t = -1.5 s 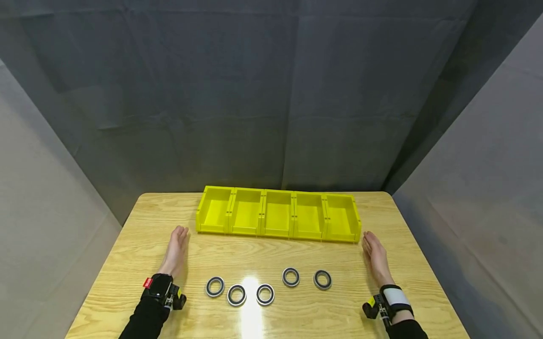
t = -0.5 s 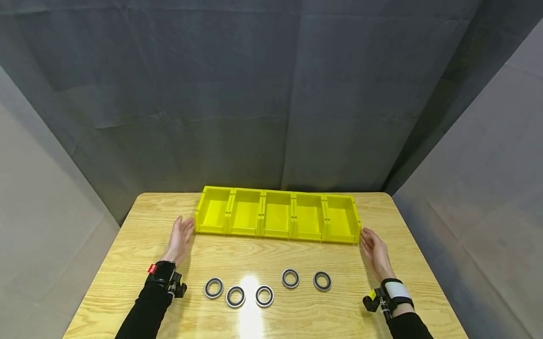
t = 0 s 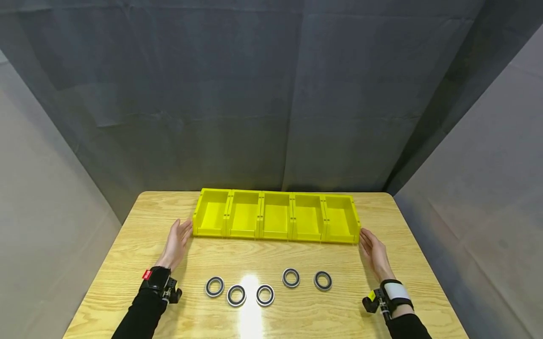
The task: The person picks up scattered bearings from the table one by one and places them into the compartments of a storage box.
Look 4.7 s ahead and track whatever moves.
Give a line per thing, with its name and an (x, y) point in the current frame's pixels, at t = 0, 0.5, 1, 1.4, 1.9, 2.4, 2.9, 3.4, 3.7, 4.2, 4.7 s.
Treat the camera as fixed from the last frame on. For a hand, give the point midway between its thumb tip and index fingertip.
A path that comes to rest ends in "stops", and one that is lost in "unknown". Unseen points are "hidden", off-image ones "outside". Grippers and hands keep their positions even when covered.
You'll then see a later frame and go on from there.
left hand: (186, 220) (187, 219) (183, 224) (180, 226) (181, 224) (207, 219) (229, 218) stops
right hand: (367, 229) (367, 229) (367, 231) (366, 232) (363, 235) (347, 248) (324, 268) (317, 278) stops

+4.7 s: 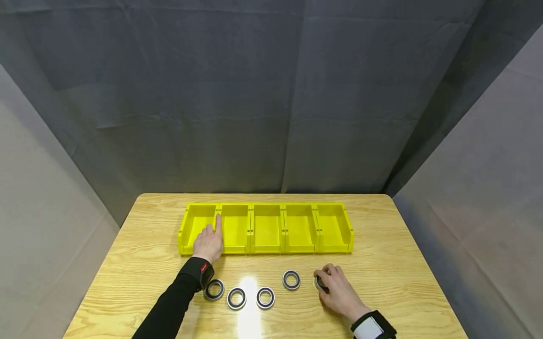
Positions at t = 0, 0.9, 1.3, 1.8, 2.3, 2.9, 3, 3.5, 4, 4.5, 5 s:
metal ring bearing with black seal: (322, 282) (335, 253) (337, 244) (334, 233) (331, 226) (329, 229) (329, 229) (329, 230) stops
right hand: (318, 281) (330, 252) (332, 242) (331, 232) (327, 225) (327, 228) (327, 229) (326, 233) (326, 231) (330, 228) (330, 225)

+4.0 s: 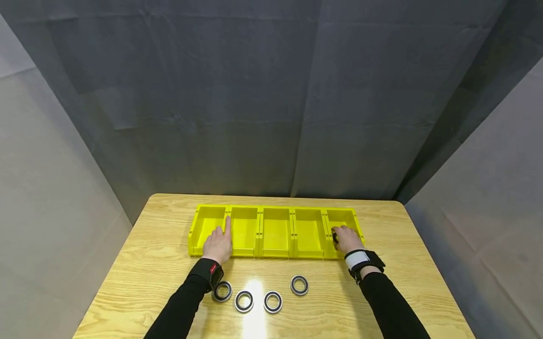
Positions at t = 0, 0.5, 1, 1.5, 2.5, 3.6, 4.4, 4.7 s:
right hand: (336, 236) (340, 233) (340, 230) (341, 230) (305, 270) (295, 289) stops

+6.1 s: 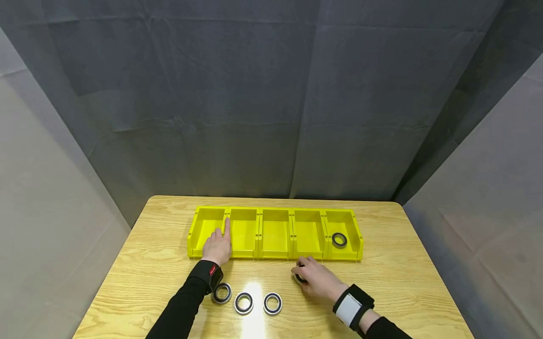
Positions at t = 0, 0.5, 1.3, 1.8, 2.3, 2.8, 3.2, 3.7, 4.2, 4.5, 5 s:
metal ring bearing with black seal: (303, 273) (308, 257) (308, 242) stops
right hand: (299, 278) (302, 259) (303, 243) (304, 241) (304, 239) (303, 241) (302, 237) (315, 221) (323, 217) stops

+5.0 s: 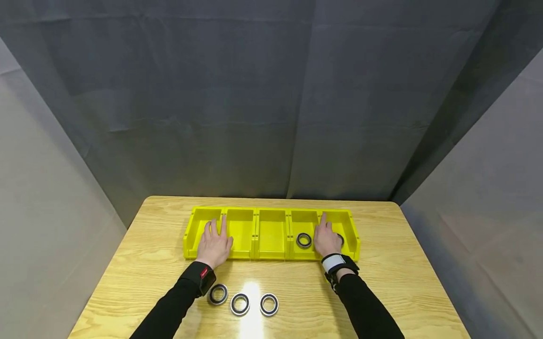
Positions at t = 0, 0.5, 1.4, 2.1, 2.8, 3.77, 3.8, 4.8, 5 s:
metal ring bearing with black seal: (269, 304) (269, 304) (269, 304) (270, 305) (270, 304) (271, 302) (271, 301) (270, 253) (270, 247)
left hand: (231, 226) (263, 250) (286, 308) (282, 309) (277, 308) (277, 304) (277, 304) (276, 258) (277, 251)

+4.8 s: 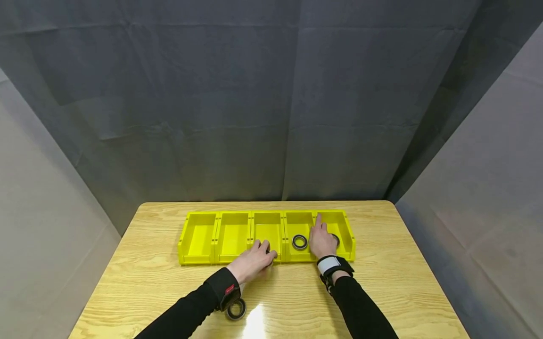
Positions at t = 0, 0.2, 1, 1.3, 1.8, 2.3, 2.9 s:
metal ring bearing with black seal: (266, 256) (266, 249) (268, 235) (268, 236) (269, 237) (269, 239) hidden
left hand: (272, 261) (272, 254) (275, 232) stops

